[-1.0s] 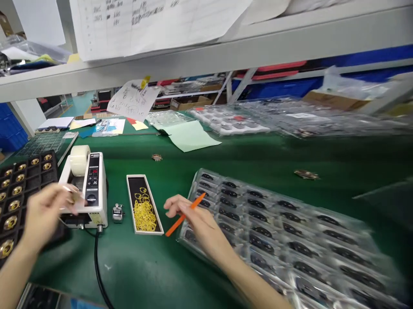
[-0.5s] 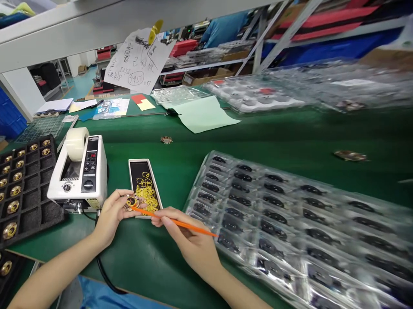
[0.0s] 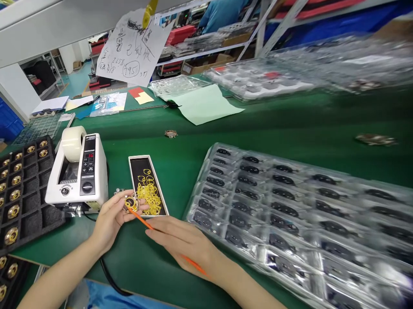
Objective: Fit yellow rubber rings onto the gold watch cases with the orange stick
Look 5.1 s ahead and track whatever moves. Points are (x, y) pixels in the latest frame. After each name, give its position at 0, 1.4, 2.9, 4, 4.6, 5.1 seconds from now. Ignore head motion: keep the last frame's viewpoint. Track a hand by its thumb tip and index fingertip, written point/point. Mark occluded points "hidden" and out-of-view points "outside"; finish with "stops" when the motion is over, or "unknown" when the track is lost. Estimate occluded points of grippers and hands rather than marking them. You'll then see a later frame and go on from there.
orange stick: (166, 239) (166, 243) (198, 239) (166, 227) (177, 215) (249, 216)
gold watch case: (130, 203) (137, 208) (138, 215) (146, 218) (137, 206) (134, 206)
left hand: (127, 198)/(135, 192) (139, 207)/(140, 194) (154, 218)/(146, 212) (152, 227)/(151, 202) (139, 209)/(139, 193) (141, 209)/(135, 194)
right hand: (162, 240)/(143, 237) (156, 232)/(143, 227) (176, 219)/(166, 221) (157, 215)/(152, 219) (162, 213)/(161, 223) (210, 206)/(205, 212)

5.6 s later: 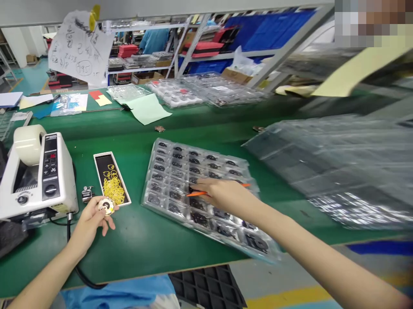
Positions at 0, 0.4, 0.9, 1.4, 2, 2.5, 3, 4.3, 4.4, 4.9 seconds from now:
orange stick: (218, 190) (161, 184) (132, 196) (130, 199) (125, 201) (125, 210) (134, 212) (138, 201) (132, 210) (131, 212)
gold watch case: (106, 206) (104, 202) (111, 204) (112, 204) (109, 205) (108, 209) (108, 208) (111, 215) (111, 218) (107, 216)
small dark round watch part: (196, 189) (142, 185) (112, 203) (112, 204) (109, 203) hidden hidden hidden hidden hidden
left hand: (111, 206)/(109, 200) (111, 206)/(107, 192) (118, 209)/(115, 192) (119, 210)/(115, 193) (115, 201)/(111, 199) (115, 210)/(115, 214) (116, 207)/(111, 208) (115, 208)/(108, 212) (116, 211)/(108, 214) (117, 216)/(107, 218)
right hand: (201, 192)/(199, 197) (147, 181)/(143, 191) (115, 199)/(116, 206) (115, 199)/(115, 207) (114, 201)/(116, 204) (115, 203)/(115, 208) (116, 204)/(110, 205) (117, 200)/(120, 209) (115, 207)/(118, 216) (112, 210)/(125, 226)

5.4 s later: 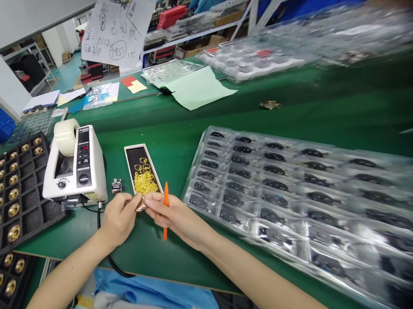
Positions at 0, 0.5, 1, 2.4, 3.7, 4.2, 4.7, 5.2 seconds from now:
orange stick: (166, 210) (169, 211) (163, 208) (159, 215) (204, 146) (194, 189) (178, 203) (175, 216)
gold watch case: (140, 203) (141, 199) (140, 202) (138, 219) (156, 139) stops
gold watch case: (38, 150) (38, 150) (38, 150) (38, 150) (32, 143) (135, 193) (131, 188) (132, 189)
piece of clear tape: hidden (74, 205) (108, 217) (139, 219) hidden hidden hidden hidden
left hand: (134, 201)/(144, 198) (70, 207)/(78, 209) (98, 212)/(100, 229) (142, 220)/(144, 212) (33, 137)/(34, 139) (138, 188)/(139, 185) (126, 188)/(131, 177) (127, 187)/(133, 177)
right hand: (143, 197)/(152, 213) (147, 199)/(156, 210) (151, 203)/(150, 208) (153, 217)/(149, 221) (185, 142)/(192, 155) (197, 180)/(177, 194) (166, 200)/(154, 202) (162, 213)/(145, 212)

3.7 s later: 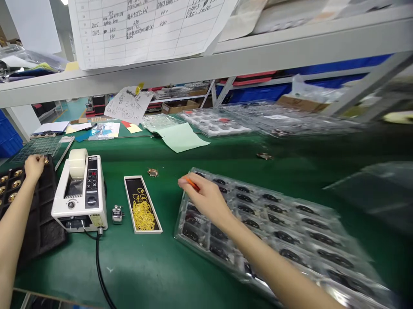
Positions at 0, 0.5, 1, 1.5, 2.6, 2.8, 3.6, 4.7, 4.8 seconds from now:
orange stick: (192, 184) (187, 217) (175, 230) (173, 242) (180, 245) (194, 233) (157, 233) (158, 240) (159, 242)
gold watch case: (44, 160) (137, 218) (134, 212) (136, 213) (136, 222) (136, 226) (142, 230) stops
left hand: (46, 156)/(47, 157) (140, 214)/(140, 212) (130, 212)/(133, 203) (132, 212)/(136, 203) (143, 221)/(139, 214) (148, 228)/(139, 222) (145, 240)/(147, 222) (147, 244)/(150, 225) (146, 240)/(147, 223)
right hand: (178, 179)/(184, 191) (189, 209)/(174, 222) (165, 226)/(155, 228) (162, 239)/(148, 236) (167, 235)/(154, 231) (181, 224)/(168, 222) (152, 228)/(147, 229) (152, 229)/(149, 235) (153, 231)/(152, 240)

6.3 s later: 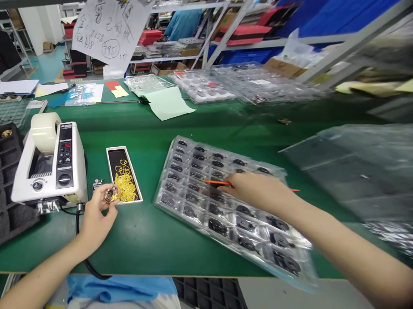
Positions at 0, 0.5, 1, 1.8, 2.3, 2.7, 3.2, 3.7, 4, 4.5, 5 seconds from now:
orange stick: (248, 186) (246, 185) (233, 184) (141, 187) (144, 193) (145, 192) (139, 195) (135, 196) (146, 216) (142, 213) (142, 214)
gold watch case: (111, 195) (111, 195) (113, 195) (114, 196) (121, 199) (122, 199) (121, 199) (119, 201) (117, 202) stops
small dark round watch part: hidden hidden (218, 186) (125, 191) (122, 199) (123, 199) (121, 198) hidden hidden hidden hidden
left hand: (115, 204)/(115, 188) (116, 205)/(115, 189) (116, 203)/(115, 189) (123, 204)/(117, 188) (128, 207)/(125, 189) (129, 210)/(127, 190) (127, 203)/(126, 191) (124, 199)/(124, 197) (119, 201)/(118, 203) (128, 201)/(119, 196) (126, 204)/(121, 197)
right hand: (221, 186)/(231, 193) (225, 183)/(228, 188) (220, 186)/(229, 192) (126, 188)/(126, 198) (124, 195)/(125, 203) (126, 196)/(128, 205) (125, 196)/(127, 205) (126, 197)/(127, 203) (127, 206)/(124, 202) (129, 200)/(122, 199) (126, 203)/(122, 202)

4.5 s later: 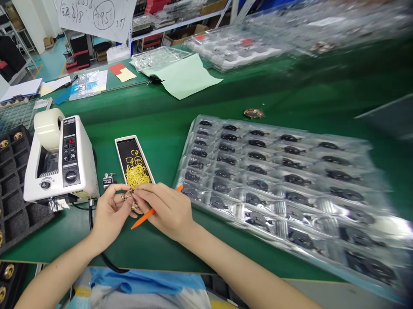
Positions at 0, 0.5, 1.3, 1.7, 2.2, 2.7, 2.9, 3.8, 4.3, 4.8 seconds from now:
orange stick: (157, 209) (157, 211) (155, 209) (162, 201) (155, 217) (156, 215) (156, 213) (151, 195) (155, 206) (160, 202)
left hand: (140, 197)/(131, 191) (138, 199)/(133, 192) (139, 199)/(133, 192) (139, 198)/(129, 199) (137, 206)/(126, 207) (138, 204)/(128, 206) (140, 201)/(131, 206) (126, 187)/(123, 199) (124, 198)/(137, 187) (51, 210)/(59, 213)
right hand: (141, 195)/(133, 195) (138, 198)/(134, 198) (138, 195)/(133, 196) (141, 192)/(138, 197) (136, 202)/(137, 212) (136, 201)/(143, 213) (135, 200)/(147, 214) (132, 193)/(135, 199) (135, 196)/(142, 202) (139, 195)/(148, 203)

